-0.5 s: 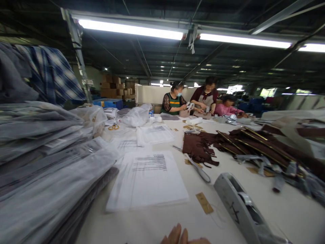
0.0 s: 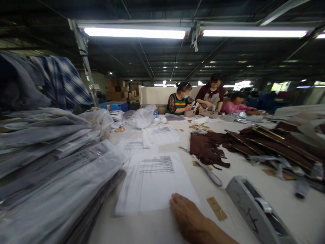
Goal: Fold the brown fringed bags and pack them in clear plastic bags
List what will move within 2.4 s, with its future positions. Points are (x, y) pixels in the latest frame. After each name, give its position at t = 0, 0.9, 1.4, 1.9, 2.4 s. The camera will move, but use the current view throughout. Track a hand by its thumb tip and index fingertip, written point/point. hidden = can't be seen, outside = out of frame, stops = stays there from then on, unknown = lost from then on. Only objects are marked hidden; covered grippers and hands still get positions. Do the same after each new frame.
clear plastic bag with printed text: (155, 180) (157, 176) (160, 180) (162, 182) (169, 182)
right hand: (179, 213)/(170, 204) (172, 196)/(173, 195) (175, 193)/(176, 196) (177, 195)/(176, 195) (209, 201)/(211, 199)

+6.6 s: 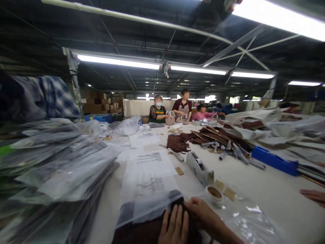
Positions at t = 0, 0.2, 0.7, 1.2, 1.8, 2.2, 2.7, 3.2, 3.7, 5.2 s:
brown fringed bag: hidden (151, 231) (155, 212) (161, 211) (161, 202) (159, 197) (155, 197) (156, 194) (154, 196) (157, 195)
clear plastic bag with printed text: (150, 188) (149, 189) (158, 197) (162, 198) (159, 194) (156, 195) (153, 193) (153, 189) (153, 193) (154, 190)
small flat printed packet: hidden hidden (156, 196) (157, 197) (160, 193) (159, 187) hidden hidden hidden hidden
right hand: (182, 199)/(190, 207) (182, 196)/(189, 205) (196, 223)/(198, 229) outside (141, 217)/(126, 210) (142, 205)/(131, 197) (137, 231)/(133, 226) (152, 214)/(145, 219) (135, 230)/(130, 240) (141, 232)/(133, 232)

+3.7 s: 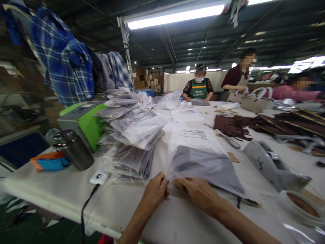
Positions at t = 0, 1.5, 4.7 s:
right hand: (185, 186)/(180, 191) (188, 190)/(180, 185) (251, 199)/(252, 203)

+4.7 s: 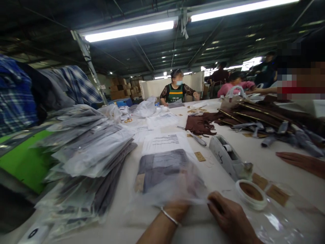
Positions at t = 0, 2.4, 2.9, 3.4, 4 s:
brown fringed bag: hidden (166, 186) (162, 191) (161, 188) (170, 190)
clear plastic bag with printed text: (168, 176) (166, 208) (163, 216) (162, 212) (168, 204)
right hand: (210, 203)/(212, 207) (155, 203)/(150, 201) unknown

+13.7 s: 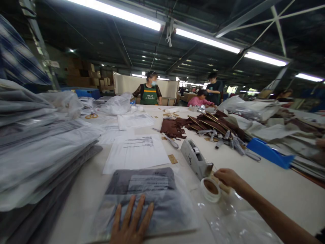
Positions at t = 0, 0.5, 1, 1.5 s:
piece of clear tape: (213, 172) (161, 193) (155, 181) hidden
left hand: (146, 227)/(152, 205) outside/(153, 208) outside/(152, 207) (151, 233)/(141, 207)
right hand: (215, 173)/(220, 180) (168, 200)/(167, 203) (159, 185)/(152, 174) (204, 154)/(208, 162)

